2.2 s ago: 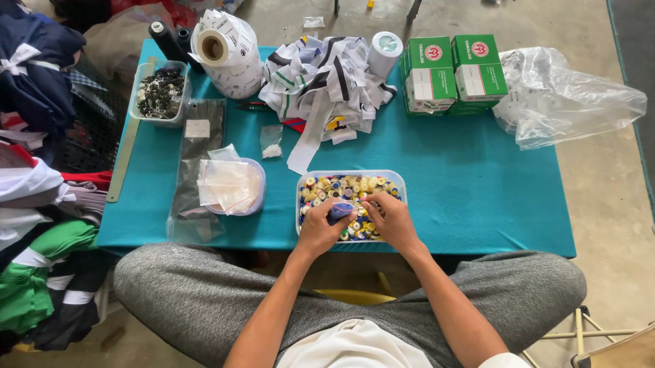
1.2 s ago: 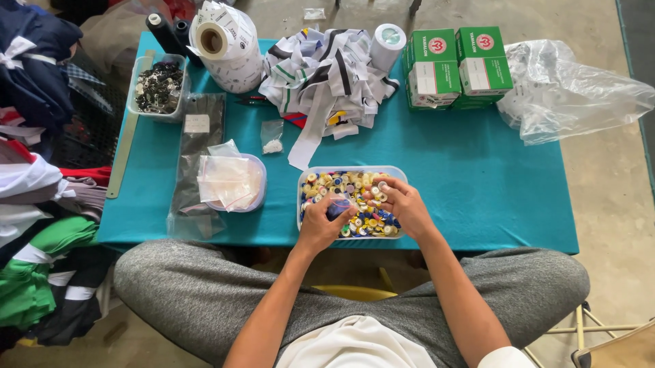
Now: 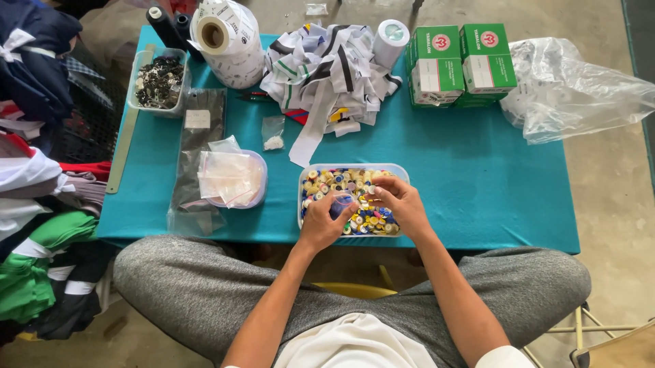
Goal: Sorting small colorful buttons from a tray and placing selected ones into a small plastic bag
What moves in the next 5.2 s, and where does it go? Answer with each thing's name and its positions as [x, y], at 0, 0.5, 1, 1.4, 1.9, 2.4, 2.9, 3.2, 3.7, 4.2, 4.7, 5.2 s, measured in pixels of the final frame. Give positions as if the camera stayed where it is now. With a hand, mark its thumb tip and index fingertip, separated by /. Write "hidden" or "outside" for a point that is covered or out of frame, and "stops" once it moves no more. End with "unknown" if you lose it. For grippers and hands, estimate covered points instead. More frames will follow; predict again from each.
right hand: [375, 190]/[373, 178] [371, 199]/[363, 193] [364, 202]/[365, 197] [363, 196]/[361, 189] [367, 194]/[362, 189] [368, 222]/[369, 206] [378, 199]/[375, 188] [388, 187]/[381, 177] [375, 201]/[371, 188] [369, 202]/[366, 196] [366, 203]/[362, 199] [369, 196]/[366, 188]

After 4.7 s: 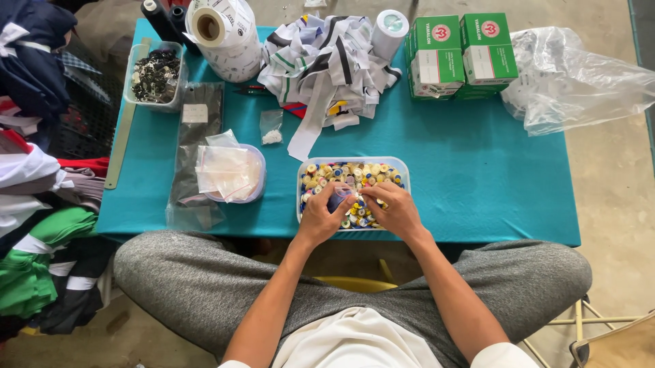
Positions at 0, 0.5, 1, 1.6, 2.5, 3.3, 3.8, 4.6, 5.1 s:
left hand: [356, 198]/[351, 193] [361, 203]/[359, 196] [366, 212]/[364, 201] [360, 204]/[351, 190] [358, 204]/[351, 198] [362, 205]/[351, 198] [361, 199]/[348, 197] [355, 195]/[349, 196] [356, 196]/[346, 197]
right hand: [365, 197]/[360, 193] [368, 189]/[364, 182] [361, 201]/[356, 199] [366, 214]/[362, 188] [371, 194]/[366, 185] [375, 187]/[370, 178] stops

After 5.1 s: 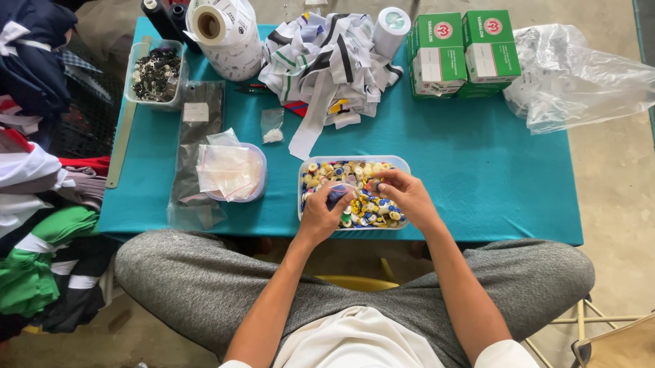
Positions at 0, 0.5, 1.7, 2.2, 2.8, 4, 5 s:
left hand: [357, 193]/[347, 195] [355, 194]/[346, 190] [365, 203]/[358, 193] [361, 200]/[345, 190] [358, 199]/[350, 188] [352, 193]/[341, 194] [350, 188]/[342, 182]
right hand: [377, 188]/[373, 172] [370, 191]/[369, 183] [378, 184]/[369, 178] [364, 203]/[361, 196] [363, 201]/[362, 197] [369, 189]/[367, 187] [372, 186]/[372, 184]

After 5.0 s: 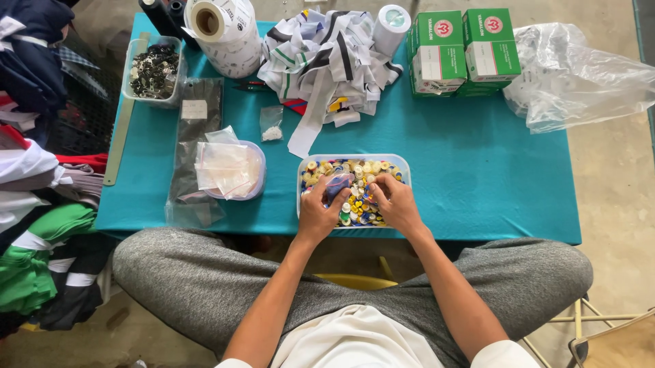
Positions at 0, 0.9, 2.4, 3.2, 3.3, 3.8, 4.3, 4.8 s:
small plastic bag of blue buttons: [338, 186] [340, 195] [340, 198] [343, 191] [343, 191] [341, 191] [345, 192] [348, 195]
left hand: [349, 188]/[342, 182] [357, 196]/[349, 191] [360, 202]/[353, 197] [355, 199]/[352, 184] [356, 201]/[350, 181] [359, 197]/[351, 188] [359, 207]/[348, 193] [366, 210]/[354, 199]
right hand: [372, 186]/[371, 185] [368, 196]/[369, 190] [365, 206]/[368, 188] [369, 202]/[365, 193] stops

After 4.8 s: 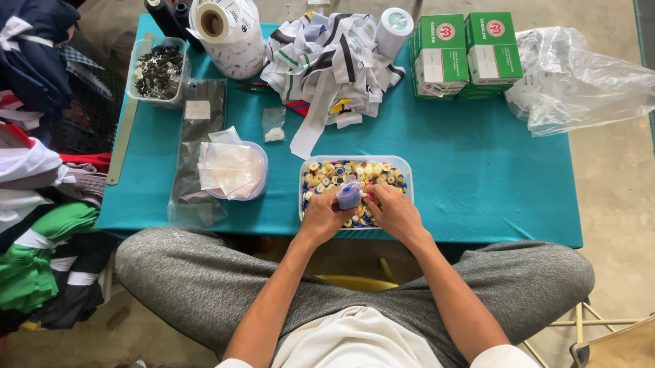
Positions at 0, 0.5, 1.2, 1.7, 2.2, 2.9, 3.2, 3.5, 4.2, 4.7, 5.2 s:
left hand: [367, 210]/[354, 199] [361, 206]/[351, 202] [366, 216]/[351, 201] [360, 206]/[351, 199] [359, 208]/[356, 202] [359, 205]/[353, 203] [361, 203]/[358, 194] [359, 202]/[358, 196] [360, 201]/[358, 191] [360, 200]/[360, 189] [361, 203]/[359, 182]

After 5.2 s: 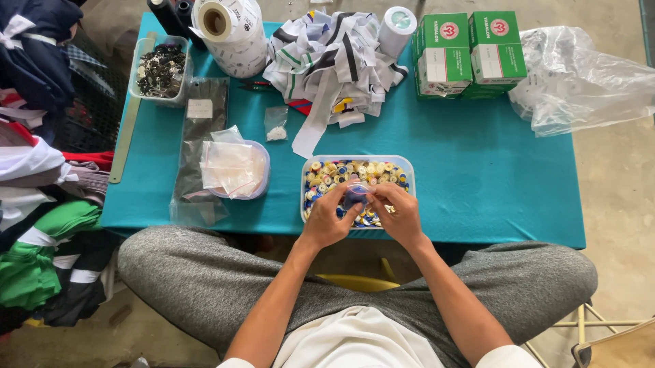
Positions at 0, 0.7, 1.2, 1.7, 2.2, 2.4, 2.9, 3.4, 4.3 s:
small plastic bag of blue buttons: [355, 194] [354, 195] [340, 191] [340, 189] [352, 192] [350, 190] [350, 190] [350, 190] [349, 198]
left hand: [363, 203]/[361, 182] [366, 206]/[360, 180] [357, 192]/[344, 186] [359, 192]/[345, 182] [366, 202]/[359, 188] [361, 196]/[355, 190] [361, 195]/[355, 196] stops
right hand: [370, 194]/[368, 191] [367, 194]/[368, 191] [366, 196]/[361, 191] [365, 204]/[365, 201] [366, 199]/[370, 199] [366, 199]/[369, 197] [370, 195]/[370, 193] [378, 186]/[377, 183] [362, 200]/[352, 189]

